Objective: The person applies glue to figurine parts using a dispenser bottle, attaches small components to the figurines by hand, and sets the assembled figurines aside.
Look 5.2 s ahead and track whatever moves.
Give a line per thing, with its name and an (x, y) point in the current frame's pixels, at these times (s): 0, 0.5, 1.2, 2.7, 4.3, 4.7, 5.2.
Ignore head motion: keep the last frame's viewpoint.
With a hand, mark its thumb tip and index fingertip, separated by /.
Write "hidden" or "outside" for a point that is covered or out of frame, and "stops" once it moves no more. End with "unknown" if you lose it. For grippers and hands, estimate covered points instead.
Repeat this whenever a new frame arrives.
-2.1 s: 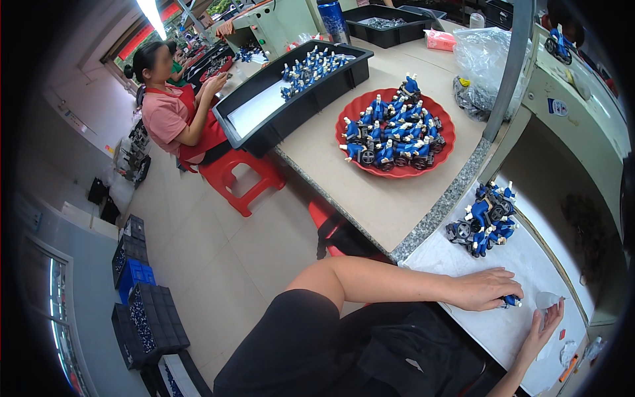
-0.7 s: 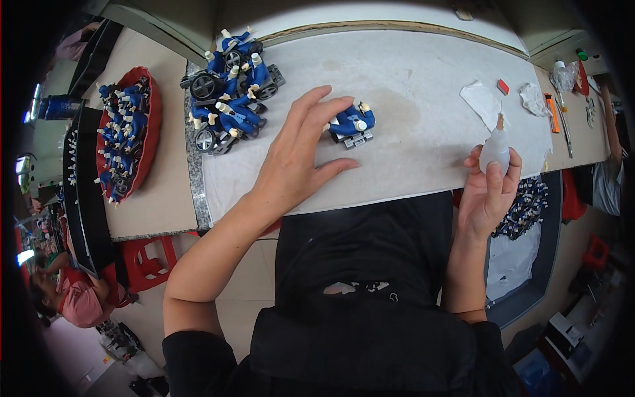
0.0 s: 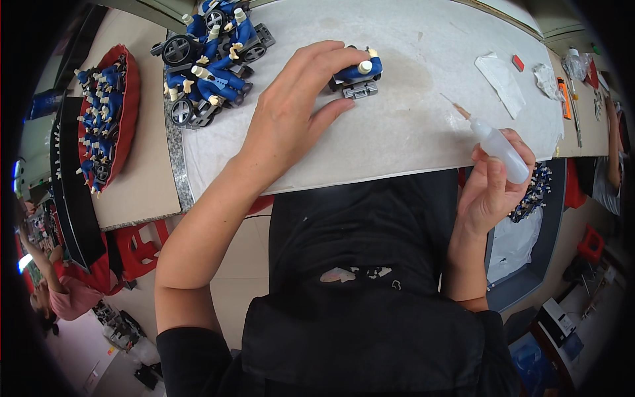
translucent glue bottle: (498, 149) (428, 147) (412, 142) (416, 144) stops
left hand: (348, 106)/(359, 58) (349, 105)/(362, 57) (353, 107)/(365, 58) (349, 100)/(375, 62) stops
right hand: (488, 157)/(513, 143) (395, 158)/(446, 134) (388, 153)/(432, 130) stops

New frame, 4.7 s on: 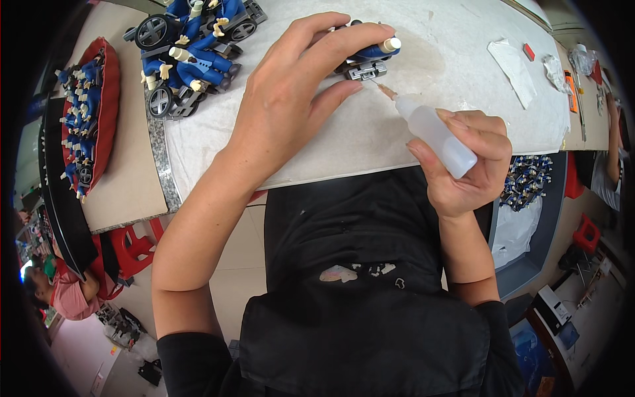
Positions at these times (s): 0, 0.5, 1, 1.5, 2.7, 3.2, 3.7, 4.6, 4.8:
blue wheelchair figurine: (368, 55) (368, 54) (367, 52) (366, 60) (363, 68) (380, 63) stops
translucent glue bottle: (437, 137) (439, 135) (440, 132) (437, 142) (460, 26) stops
gray and tan backrest piece: hidden hidden hidden hidden outside hidden (395, 84) (385, 83) (385, 83)
left hand: (354, 83)/(389, 37) (352, 83)/(388, 36) (352, 82)/(388, 33) (351, 86)/(387, 41) (345, 101)/(370, 50) (359, 97)/(390, 46) (364, 86)/(393, 36) stops
right hand: (399, 146)/(452, 121) (400, 143)/(454, 121) (401, 140)/(455, 117) (400, 145)/(454, 126) outside unknown

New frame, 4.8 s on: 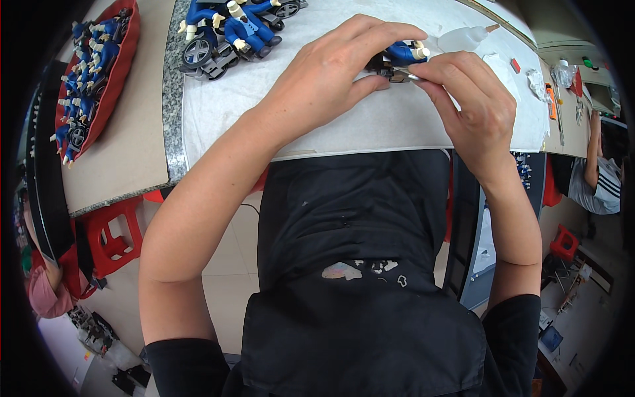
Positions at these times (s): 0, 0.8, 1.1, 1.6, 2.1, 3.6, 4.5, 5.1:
blue wheelchair figurine: (400, 58) (399, 55) (399, 54) (390, 50) (387, 48) (381, 253) (372, 253) (371, 250)
gray and tan backrest piece: (406, 74) (404, 74) (402, 71) (400, 67) (408, 66) (397, 258) (382, 253) (381, 249)
left hand: (384, 80)/(421, 40) (385, 78)/(420, 39) (396, 78)/(414, 37) (389, 73)/(404, 28) (398, 68)/(406, 20) (365, 280)/(395, 246) (363, 273)/(374, 237) unknown
right hand: (423, 82)/(426, 71) (429, 81)/(424, 69) (425, 77)/(424, 71) (422, 70)/(415, 64) (416, 59)/(420, 54) (393, 268)/(394, 258) (375, 259)/(371, 250) (377, 251)/(366, 245)

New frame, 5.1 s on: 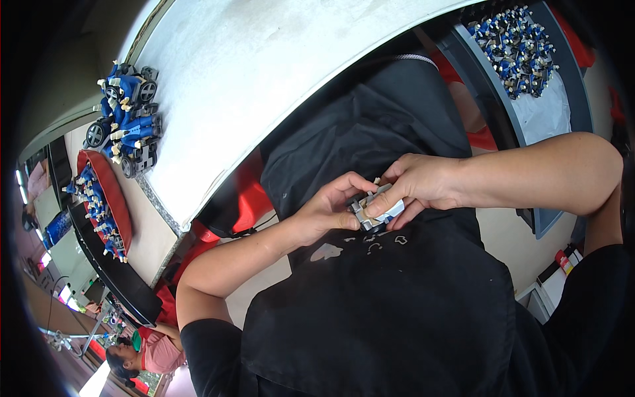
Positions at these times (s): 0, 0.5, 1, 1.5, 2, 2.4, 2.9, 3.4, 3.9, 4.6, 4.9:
blue wheelchair figurine: (370, 211) (367, 210) (384, 197) (391, 164) (382, 171) (380, 169) (391, 163) (392, 160) (399, 163) (375, 194) (375, 197)
gray and tan backrest piece: (382, 205) (378, 205) hidden hidden hidden hidden hidden hidden hidden (385, 188) (385, 191)
right hand: (366, 214)/(372, 205) (363, 206)/(371, 205) (375, 203)/(377, 198) (409, 176)/(398, 166) (407, 181)/(395, 175) (405, 182)/(394, 175) (412, 174)/(397, 167) (414, 172)/(400, 164) (419, 174)/(404, 166) (371, 198)/(376, 187) (374, 201)/(378, 188)

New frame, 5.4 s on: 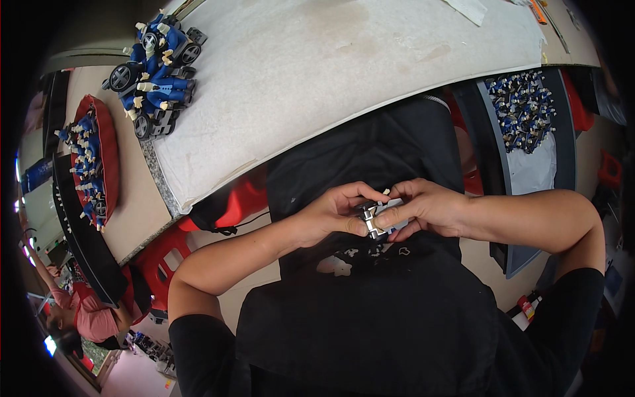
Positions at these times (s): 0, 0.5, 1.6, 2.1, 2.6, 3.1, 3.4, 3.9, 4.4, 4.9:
blue wheelchair figurine: (376, 217) (363, 175) (379, 161) (382, 159) (376, 161) (453, 191) (419, 131) (445, 114) (535, 210) (524, 124)
gray and tan backrest piece: (388, 212) (374, 157) (394, 170) (397, 162) (391, 163) (448, 196) (422, 133) (448, 118) hidden hidden
left hand: (371, 235)/(385, 201) (333, 177)/(369, 135) (369, 198)/(382, 158) (375, 203)/(383, 146) (367, 209)/(372, 145) (415, 233)/(444, 176) (407, 181)/(409, 117) (427, 152)/(434, 104) (495, 245)/(564, 188) outside
right hand: (377, 220)/(378, 212) (400, 125)/(391, 160) (394, 184)/(396, 141) (394, 186)/(400, 145) (385, 183)/(393, 148) (450, 211)/(454, 172) (545, 3)/(541, 4) (537, 28)/(536, 17) (502, 192)/(513, 152) (507, 140)/(512, 103)

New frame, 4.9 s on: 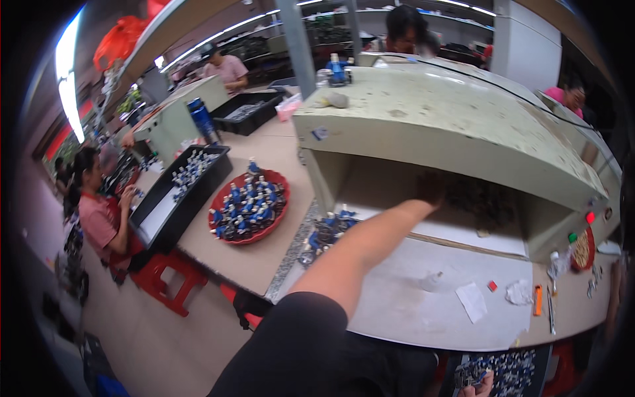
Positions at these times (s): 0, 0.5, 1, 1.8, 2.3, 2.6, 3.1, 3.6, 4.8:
blue wheelchair figurine: (472, 378) (454, 345) (520, 280) (514, 282) stops
gray and tan plastic piece: hidden (397, 198) (399, 211) (390, 198) hidden hidden hidden hidden hidden
small shiny gray piece: hidden hidden hidden hidden (574, 231) (589, 223) (612, 222) (590, 230) hidden
left hand: (443, 183)/(440, 177) (397, 201)/(397, 201) (398, 206)/(408, 204) (388, 199)/(386, 191) (371, 217)/(378, 209) (380, 214)/(388, 205) (360, 242)/(365, 228) (390, 252)/(393, 245) (351, 256)/(356, 246)
right hand: (460, 388)/(478, 368) (445, 354)/(459, 346) (506, 281)/(516, 282) (581, 285)/(588, 279) (577, 239)/(580, 229) (590, 228)/(591, 223) (615, 220)/(612, 219) (596, 227)/(592, 229) unknown

